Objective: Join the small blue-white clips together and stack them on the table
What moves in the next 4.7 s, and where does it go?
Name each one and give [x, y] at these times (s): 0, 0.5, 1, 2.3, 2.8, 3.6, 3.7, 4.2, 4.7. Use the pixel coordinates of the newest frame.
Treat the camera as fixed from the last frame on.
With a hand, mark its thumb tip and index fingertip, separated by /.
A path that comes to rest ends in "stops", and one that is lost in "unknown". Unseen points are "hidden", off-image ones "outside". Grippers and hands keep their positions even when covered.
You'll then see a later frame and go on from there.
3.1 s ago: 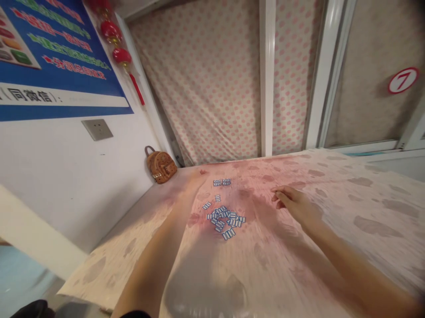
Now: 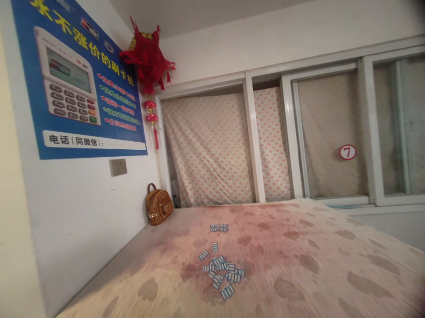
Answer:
blue-white striped clip: [215, 246] [215, 246] [215, 246] [215, 246] [218, 242] [223, 236] [224, 239] [235, 240] [235, 239]
blue-white striped clip: [204, 255] [204, 255] hidden [214, 255] [227, 244] [237, 247] [237, 254] stops

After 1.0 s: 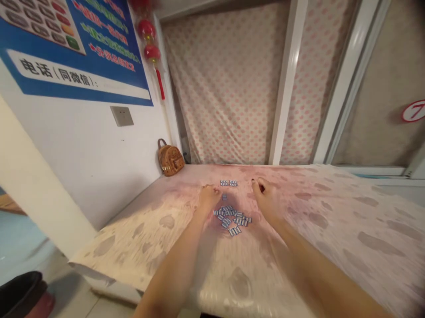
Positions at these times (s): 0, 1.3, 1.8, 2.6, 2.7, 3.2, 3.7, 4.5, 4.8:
blue-white striped clip: [224, 197] [224, 197] [230, 195] [238, 192] [238, 194] [250, 196] stops
blue-white striped clip: hidden [224, 205] [238, 198] [247, 202] [247, 207] stops
left hand: [220, 191]/[220, 192] [226, 209]/[227, 205] [241, 200]/[232, 204] [232, 192]/[233, 197] [232, 194]/[232, 198] [233, 215]/[235, 210] [234, 212]/[234, 205] [239, 218]/[237, 213] [234, 210]/[233, 210]
right hand: [255, 181]/[261, 193] [255, 191]/[264, 203] [245, 200]/[246, 202] [251, 201]/[253, 204] [250, 202]/[251, 205] [254, 195]/[255, 199] stops

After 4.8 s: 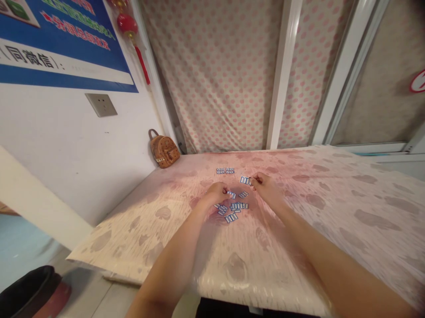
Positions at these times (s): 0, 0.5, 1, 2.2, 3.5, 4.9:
left hand: [230, 197]/[230, 196] [239, 206]/[235, 203] [249, 206]/[242, 203] [216, 184]/[217, 186] [226, 209]/[224, 206] [230, 203]/[229, 201]

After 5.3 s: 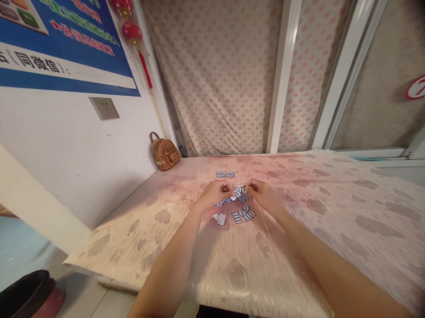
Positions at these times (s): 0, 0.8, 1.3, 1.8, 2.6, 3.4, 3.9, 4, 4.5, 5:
blue-white striped clip: [241, 190] [238, 193] [242, 188] [244, 187] [246, 184] [256, 175] [253, 176] [252, 176] [248, 177] [241, 180]
blue-white striped clip: [244, 198] [244, 198] [244, 198] [244, 198] [244, 198] [243, 198] [242, 198] [242, 197] [235, 182] [236, 181]
left hand: [236, 194]/[231, 195] [235, 191]/[235, 185] [222, 222]/[215, 217] [219, 213]/[220, 213] [229, 225]/[227, 206] [244, 199]/[245, 196] [242, 201]/[245, 196] [243, 202]/[244, 198] [234, 180]/[234, 181] [239, 176]/[241, 179]
right hand: [246, 187]/[246, 192] [242, 191]/[243, 196] [249, 185]/[250, 191] [250, 185]/[252, 191] [253, 183]/[253, 188] [262, 174]/[261, 182] [259, 176]/[258, 182] [259, 177]/[258, 182] [252, 177]/[252, 182] [247, 180]/[248, 184]

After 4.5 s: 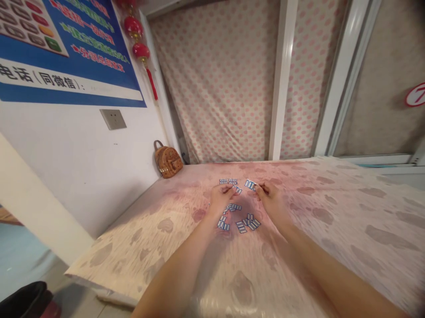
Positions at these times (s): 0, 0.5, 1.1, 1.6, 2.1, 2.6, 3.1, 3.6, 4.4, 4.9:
left hand: [236, 187]/[237, 188] [242, 184]/[244, 187] [245, 187]/[247, 190] [245, 188]/[248, 191] [243, 187]/[245, 189] [243, 186]/[246, 189] [242, 184]/[243, 188] [241, 184]/[243, 187] [249, 192]/[248, 179] [249, 191]/[247, 184]
right hand: [255, 185]/[255, 190] [250, 188]/[251, 192] [250, 190]/[251, 193] [250, 191]/[251, 193] [244, 194]/[242, 184] [244, 194]/[242, 185] [245, 193]/[245, 185] [246, 190]/[247, 192] [251, 185]/[252, 196] [251, 186]/[253, 196]

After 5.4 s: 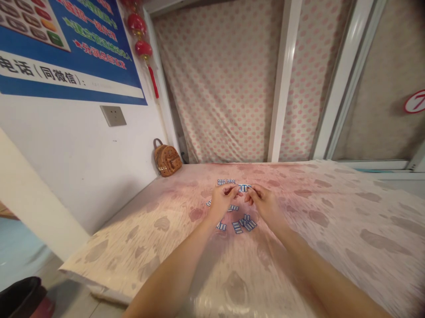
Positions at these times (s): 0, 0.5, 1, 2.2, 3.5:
blue-white striped clip: hidden [225, 207] [226, 201] [238, 192] hidden
left hand: [241, 186]/[243, 191] [226, 201]/[224, 202] [224, 203]/[223, 202] [241, 194]/[234, 195] [241, 189]/[239, 191]

